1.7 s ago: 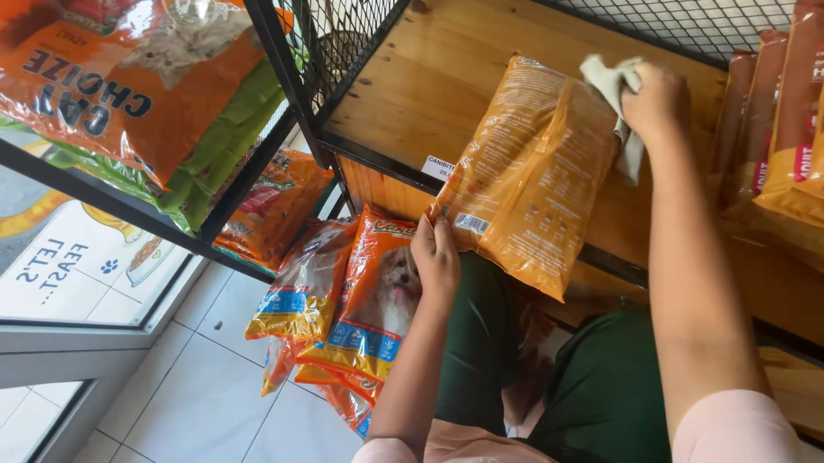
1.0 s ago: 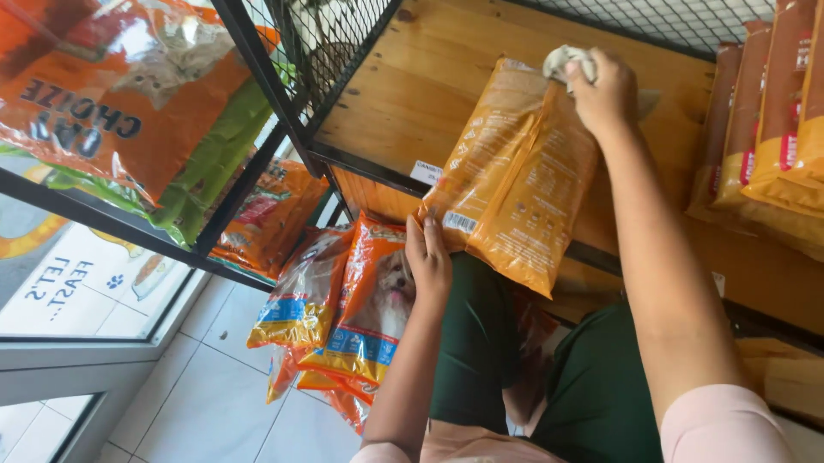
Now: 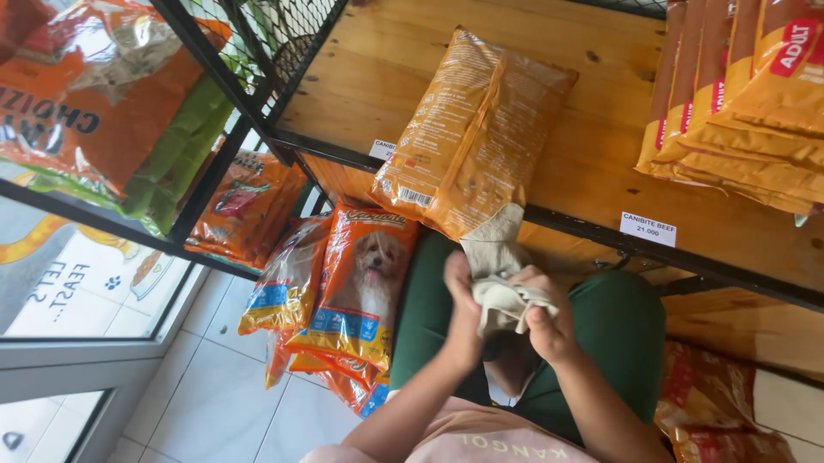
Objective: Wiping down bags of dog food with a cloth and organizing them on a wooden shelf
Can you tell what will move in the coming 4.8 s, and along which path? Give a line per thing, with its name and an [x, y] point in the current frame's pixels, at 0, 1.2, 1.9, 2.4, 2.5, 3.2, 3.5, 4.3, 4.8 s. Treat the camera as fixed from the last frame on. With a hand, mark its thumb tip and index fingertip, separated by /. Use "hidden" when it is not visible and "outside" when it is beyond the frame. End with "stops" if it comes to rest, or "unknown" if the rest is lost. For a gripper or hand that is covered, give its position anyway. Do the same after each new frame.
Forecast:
beige cleaning cloth: [502, 280] [311, 136] [340, 77] stops
brown and yellow Canibite dog food bag: [474, 135] [475, 153] [475, 148] [469, 107] [478, 84] [570, 198] [554, 201] [545, 174] [550, 177]
left hand: [485, 284]/[459, 248] [322, 128]/[291, 111] [447, 217]/[412, 208] [467, 125]/[452, 101] [486, 100]/[473, 69] [548, 287]/[579, 245] [528, 148]/[504, 132] [533, 115]/[505, 88] [534, 95]/[498, 87]
right hand: [525, 310]/[501, 292] [521, 245]/[501, 251] [525, 236]/[503, 254] [558, 244]/[532, 225] [580, 248]/[547, 215] [642, 259]/[588, 218] [632, 252]/[590, 219] [602, 249]/[569, 236] [613, 244]/[609, 213]

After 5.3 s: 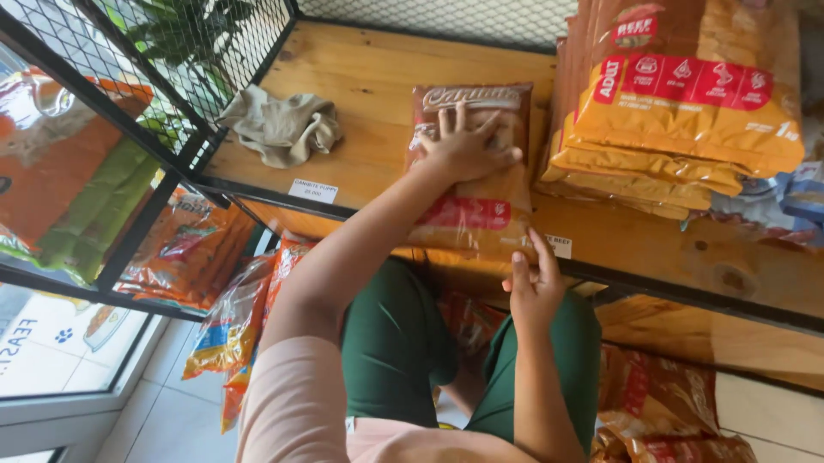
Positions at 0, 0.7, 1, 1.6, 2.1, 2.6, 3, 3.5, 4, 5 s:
brown and yellow Canibite dog food bag: [470, 170] [502, 100] [501, 98] [490, 104] stops
brown and yellow Canibite dog food bag: [693, 451] [693, 451] [693, 451] [693, 451] outside outside outside [594, 420] [451, 244] [460, 229]
left hand: [512, 146]/[490, 99] [558, 82]/[547, 33] [545, 140]/[542, 95] [522, 249]/[514, 215] [522, 239]/[512, 210] [491, 236]/[498, 208] [501, 248]/[503, 218] [499, 355]/[533, 359] [428, 329]/[414, 295] [390, 245]/[397, 244]
right hand: [517, 255]/[531, 231] [532, 251]/[561, 229] [527, 259]/[551, 230] outside outside outside outside/[749, 461] outside [565, 385]/[515, 324] [569, 281]/[577, 255]

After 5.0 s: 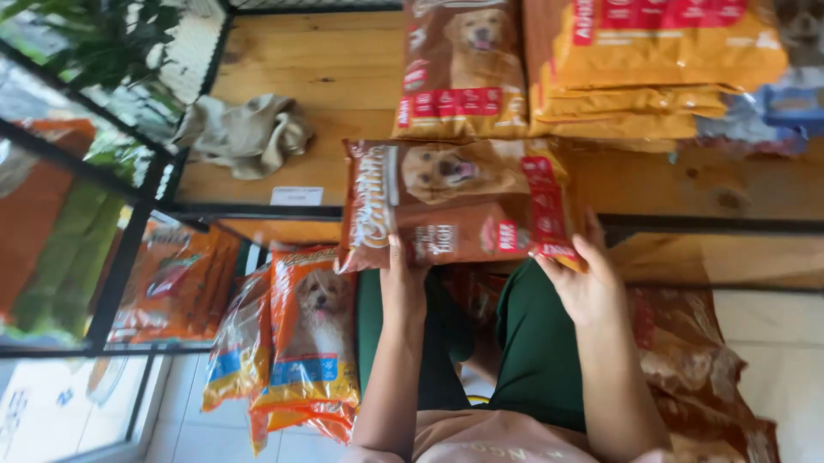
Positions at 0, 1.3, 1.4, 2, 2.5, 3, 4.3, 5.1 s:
beige cleaning cloth: [245, 134] [245, 134] [244, 110] [426, 189] [322, 123] [325, 134] [306, 143] [463, 276]
left hand: [392, 226]/[395, 227] [333, 158]/[301, 121] [323, 130]/[290, 79] [482, 223]/[457, 179] [319, 132]/[301, 117] [333, 156]/[323, 166] [320, 167]/[307, 178] [496, 339]/[482, 304]
right hand: [574, 237]/[578, 212] [499, 245]/[479, 226] [499, 243]/[475, 224] [497, 245]/[474, 226] [490, 240]/[445, 232] [492, 244]/[453, 234] [489, 239]/[455, 229] [492, 230]/[471, 250]

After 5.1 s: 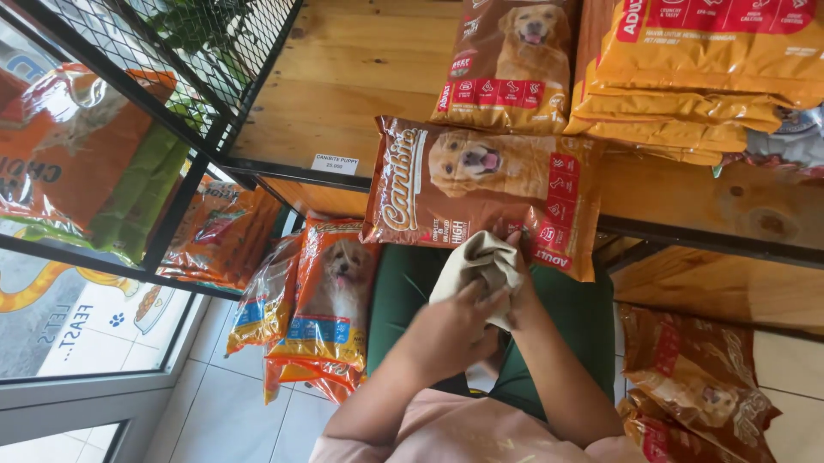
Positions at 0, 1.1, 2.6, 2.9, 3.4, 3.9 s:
beige cleaning cloth: [482, 268] [566, 161] [610, 186] [628, 193] [615, 209] [609, 281]
left hand: [502, 327]/[493, 292] [466, 173]/[464, 141] [465, 173]/[462, 141] [467, 173]/[464, 140] [462, 174]/[461, 142] [467, 162]/[465, 140]
right hand: [513, 222]/[489, 240] [569, 189]/[566, 171] [589, 207]/[605, 188] [609, 210]/[618, 193] [592, 242]/[595, 227] [620, 285]/[624, 277]

